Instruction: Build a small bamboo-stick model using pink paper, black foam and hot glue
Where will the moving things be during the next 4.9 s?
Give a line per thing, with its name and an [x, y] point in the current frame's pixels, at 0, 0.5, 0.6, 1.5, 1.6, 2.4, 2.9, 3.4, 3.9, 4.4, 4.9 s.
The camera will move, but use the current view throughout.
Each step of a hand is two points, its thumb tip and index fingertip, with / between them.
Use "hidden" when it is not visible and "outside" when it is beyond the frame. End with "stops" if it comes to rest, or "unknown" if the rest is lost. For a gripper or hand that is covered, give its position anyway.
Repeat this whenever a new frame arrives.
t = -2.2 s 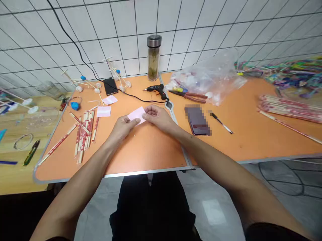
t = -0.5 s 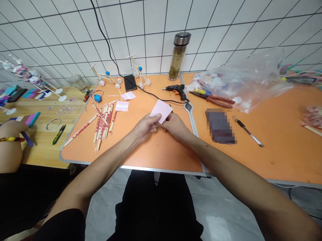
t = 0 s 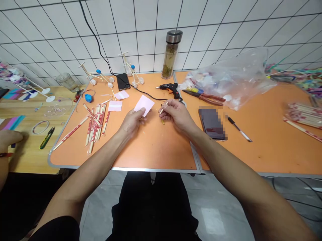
pink paper square: [144, 105] [150, 111] [151, 111] [153, 109] [153, 109] [157, 106] [153, 108] [153, 110] [151, 111] [154, 110] [151, 111]
left hand: [149, 108]/[148, 109] [152, 114]/[148, 120] [154, 115]/[149, 120] [156, 113]/[150, 119] [154, 111]/[148, 118] [147, 108]/[143, 112] [153, 112]/[147, 120] [155, 112]/[149, 119] [155, 111]/[148, 115] [150, 107]/[145, 111] [156, 114]/[150, 114]
right hand: [160, 106]/[165, 107] [155, 109]/[160, 114] [152, 114]/[158, 118] [154, 114]/[155, 116] [154, 115]/[154, 115] [157, 111]/[158, 114] [153, 113]/[157, 115] [152, 114]/[155, 115] [150, 114]/[153, 116] [152, 114]/[156, 115] [150, 116]/[155, 117]

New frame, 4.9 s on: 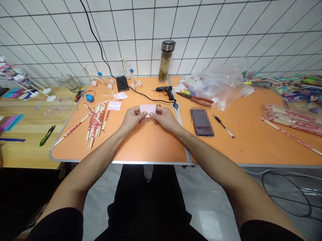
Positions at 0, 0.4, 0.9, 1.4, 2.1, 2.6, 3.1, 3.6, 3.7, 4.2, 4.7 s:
pink paper square: [148, 110] [144, 107] [149, 112] [149, 113] [147, 110] [145, 112] [149, 116] [150, 116] [150, 115] stops
left hand: [152, 112]/[147, 113] [145, 109]/[140, 113] [144, 114]/[145, 117] [141, 110]/[141, 107] [151, 112]/[143, 115] [152, 113]/[145, 117] [150, 111]/[144, 115] [149, 112]/[146, 116] [149, 111]/[146, 116] [146, 112]/[145, 114] [148, 111]/[143, 114]
right hand: [147, 113]/[151, 115] [151, 108]/[156, 112] [151, 108]/[155, 114] [151, 112]/[155, 114] [149, 112]/[154, 114] [145, 113]/[152, 116] [148, 115]/[151, 115] [148, 114]/[152, 115] [149, 114]/[152, 114] [152, 112]/[153, 113] [152, 112]/[155, 113]

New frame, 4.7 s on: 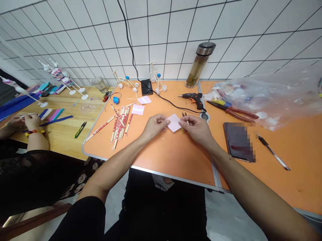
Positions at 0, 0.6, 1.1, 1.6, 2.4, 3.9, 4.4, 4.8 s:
pink paper square: [174, 123] [170, 126] [171, 126] [174, 124] [171, 130] [175, 122] [175, 120] [173, 120]
left hand: [173, 120]/[167, 123] [177, 124]/[170, 127] [177, 124]/[171, 127] [171, 120]/[167, 122] [173, 122]/[169, 126] [173, 119]/[168, 124] [167, 112]/[162, 119] [173, 117]/[166, 123]
right hand: [178, 122]/[180, 123] [175, 125]/[176, 127] [174, 127]/[176, 129] [177, 124]/[179, 125] [174, 128]/[175, 131] [178, 122]/[180, 124] stops

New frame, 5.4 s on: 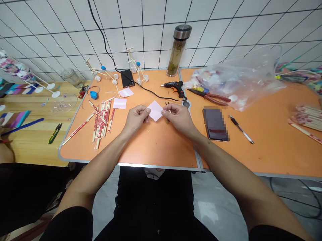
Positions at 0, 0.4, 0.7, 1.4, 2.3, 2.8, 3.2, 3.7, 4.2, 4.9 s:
pink paper square: [155, 111] [156, 107] [155, 108] [155, 109] [157, 115] [157, 112] [161, 108] [162, 106] [166, 104] [161, 108]
pink paper square: [126, 92] [126, 92] [126, 92] [126, 92] [128, 93] [127, 87] [140, 96] [147, 100] [150, 108] [153, 118]
left hand: [154, 108]/[148, 114] [159, 113]/[152, 116] [157, 112]/[151, 116] [156, 113]/[149, 117] [124, 100]/[126, 94] [124, 90]/[122, 91] [137, 100]/[132, 99] [143, 104]/[141, 102] [147, 112]/[145, 106] [149, 117]/[153, 113]
right hand: [159, 111]/[163, 113] [160, 109]/[165, 111] [159, 110]/[164, 112] [160, 114]/[162, 115] [161, 115]/[162, 116] [162, 114]/[162, 115] [163, 111]/[166, 112] [163, 108]/[167, 110] [166, 107]/[170, 108] [162, 110]/[165, 110]

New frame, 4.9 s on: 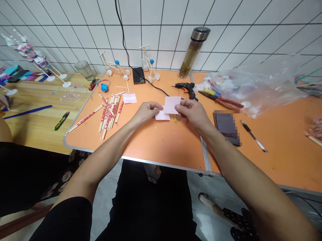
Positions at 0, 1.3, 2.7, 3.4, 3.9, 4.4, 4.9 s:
pink paper square: [172, 105] [170, 121] [164, 105] [170, 112] hidden hidden hidden
pink paper square: [162, 115] [153, 132] [160, 118] [168, 124] [168, 116] [166, 116] [163, 112]
pink paper square: [130, 98] [130, 98] [179, 102] [177, 113] [213, 102] [208, 102] [210, 103]
left hand: [158, 113]/[163, 110] [166, 122]/[167, 124] [166, 110]/[159, 114] [171, 116]/[166, 118] [164, 115]/[165, 113] [162, 115]/[163, 112] [159, 113]/[159, 104]
right hand: [173, 107]/[177, 107] [144, 98]/[144, 93] [184, 97]/[189, 104] [178, 110]/[184, 115] [220, 104]/[225, 102] [217, 96]/[215, 99] [181, 96]/[176, 96]

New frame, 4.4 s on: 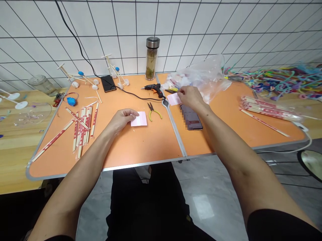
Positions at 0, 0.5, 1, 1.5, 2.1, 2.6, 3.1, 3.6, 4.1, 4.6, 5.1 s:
pink paper square: [139, 119] [136, 116] [136, 116] [128, 109] [131, 107] [137, 103] [135, 105] [135, 105] [135, 105] [138, 109] [136, 108]
short thin bamboo stick: hidden hidden [139, 93] [140, 105] [142, 125] stops
left hand: [137, 119]/[138, 116] [134, 117]/[133, 109] [134, 117]/[133, 109] [125, 110]/[123, 103] [127, 109]/[125, 108] [136, 107]/[129, 108] [139, 109]/[136, 109] [140, 110]/[136, 110] [140, 110]/[137, 110] [141, 109]/[139, 112] [142, 110]/[139, 113]
right hand: [179, 93]/[178, 95] [150, 98]/[146, 99] [140, 95]/[138, 96] [139, 123]/[138, 125] [140, 119]/[141, 121] [137, 112]/[139, 113] [137, 111]/[141, 111] [135, 110]/[140, 108] [136, 108]/[141, 109] [135, 111]/[143, 111] [135, 108]/[142, 112]

